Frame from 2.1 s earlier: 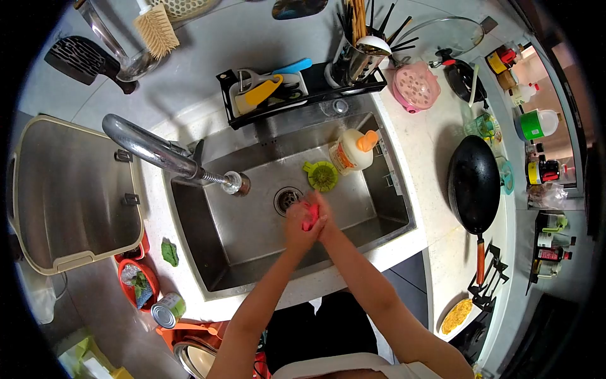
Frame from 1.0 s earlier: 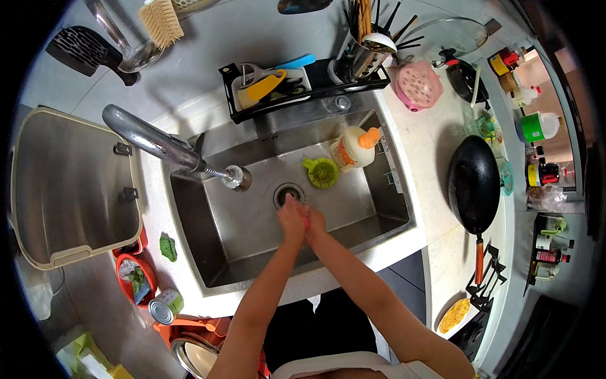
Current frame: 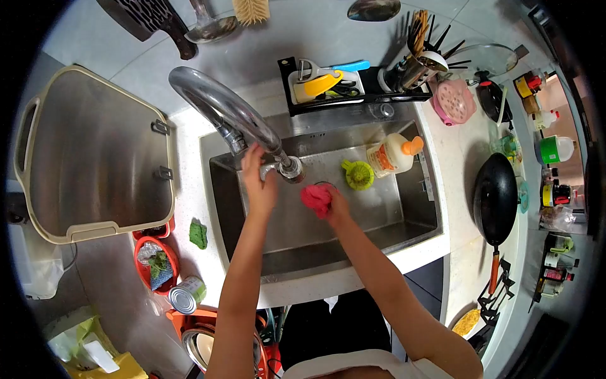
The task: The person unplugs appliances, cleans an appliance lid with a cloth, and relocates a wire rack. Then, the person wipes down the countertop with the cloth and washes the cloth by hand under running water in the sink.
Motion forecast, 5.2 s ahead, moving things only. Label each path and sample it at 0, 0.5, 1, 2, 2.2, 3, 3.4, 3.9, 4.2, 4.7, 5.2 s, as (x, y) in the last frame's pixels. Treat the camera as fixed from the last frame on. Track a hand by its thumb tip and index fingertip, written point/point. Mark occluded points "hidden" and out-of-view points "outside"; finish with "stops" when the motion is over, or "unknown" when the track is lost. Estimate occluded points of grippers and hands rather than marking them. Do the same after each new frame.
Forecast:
pink cleaning cloth: (316, 199) (305, 195) (312, 197) (294, 195) (301, 194) (306, 195) (306, 199) (307, 194) (308, 187) (307, 198) (309, 195)
left hand: (270, 165)/(266, 145) (292, 172)/(292, 157) (296, 182)/(302, 176) (282, 191)/(287, 186) (284, 183)/(295, 175) (311, 188)/(309, 186) (298, 186)/(300, 189) (285, 185)/(283, 180) (278, 189)/(278, 180) (321, 216)/(319, 201) (292, 182)/(304, 178)
right hand: (328, 185)/(323, 185) (309, 173)/(302, 171) (317, 187)/(315, 183) (308, 180)/(297, 181) (313, 179)/(302, 179) (303, 180)/(295, 178) (308, 185)/(301, 185) (320, 183)/(315, 179) (334, 168)/(330, 167) (312, 177)/(299, 183) (319, 172)/(306, 176)

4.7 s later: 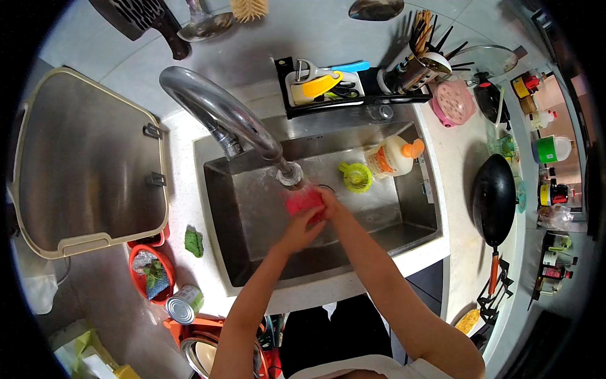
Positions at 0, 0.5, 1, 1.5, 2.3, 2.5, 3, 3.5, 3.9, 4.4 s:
pink cleaning cloth: (305, 203) (307, 200) (310, 205) (310, 202) (308, 207) (309, 198) (308, 192) (306, 193) (315, 188) (309, 199)
left hand: (320, 222)/(318, 206) (289, 187)/(301, 182) (322, 202)/(318, 199) (316, 194)/(313, 192) (298, 191)/(303, 193) (292, 187)/(295, 183) (295, 197)/(292, 186) (280, 191)/(281, 189) (278, 188)/(278, 184) (304, 207)/(299, 197)
right hand: (310, 182)/(297, 188) (317, 176)/(304, 180) (309, 187)/(295, 191) (311, 184)/(302, 186) (306, 188)/(303, 192) (310, 190)/(314, 184) (318, 179)/(311, 179) (321, 182)/(320, 182) (338, 180)/(339, 174) (317, 182)/(304, 182)

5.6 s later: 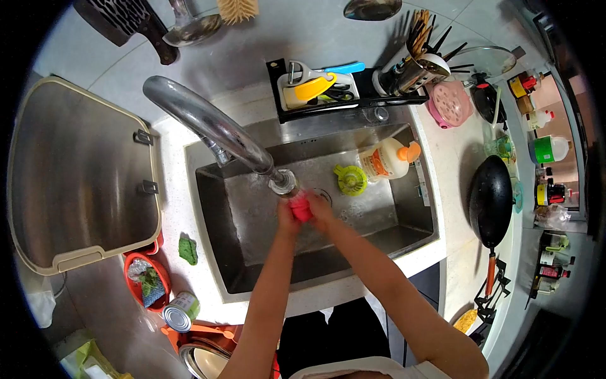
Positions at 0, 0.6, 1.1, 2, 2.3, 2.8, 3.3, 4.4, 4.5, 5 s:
left hand: (288, 194)/(291, 187) (301, 192)/(302, 198) (286, 197)/(291, 199) (260, 190)/(264, 187) (265, 189)/(278, 184) (287, 207)/(287, 203) (295, 191)/(301, 193) (310, 198)/(310, 198) (307, 196)/(306, 198) (271, 198)/(276, 190)
right hand: (308, 189)/(298, 193) (299, 188)/(287, 195) (305, 193)/(302, 193) (327, 184)/(326, 182) (327, 179)/(324, 178) (310, 186)/(293, 192) (309, 187)/(299, 195) (305, 187)/(290, 190) (301, 189)/(288, 193) (301, 192)/(302, 189)

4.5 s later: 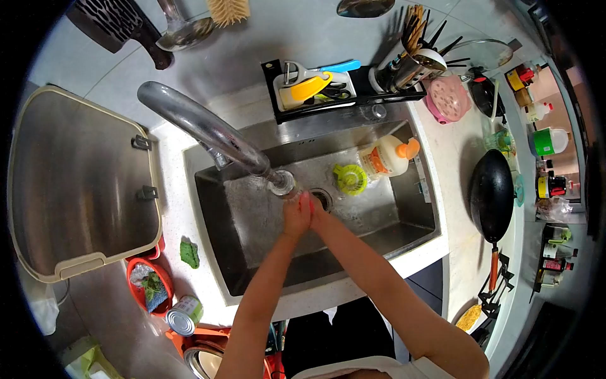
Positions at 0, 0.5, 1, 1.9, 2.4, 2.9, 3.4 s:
pink cleaning cloth: (307, 206) (291, 202) (302, 209) (298, 206) (304, 207) (289, 210) (291, 241)
left hand: (307, 196)/(306, 198) (271, 199)/(276, 191) (285, 197)/(293, 190) (294, 198)/(293, 195) (308, 196)/(305, 196) (287, 199)/(292, 210) (261, 205)/(267, 212)
right hand: (301, 190)/(288, 193) (301, 192)/(301, 189) (307, 190)/(297, 188) (298, 187)/(290, 189) (298, 186)/(288, 192) (288, 210)/(288, 211) (293, 224)/(296, 228)

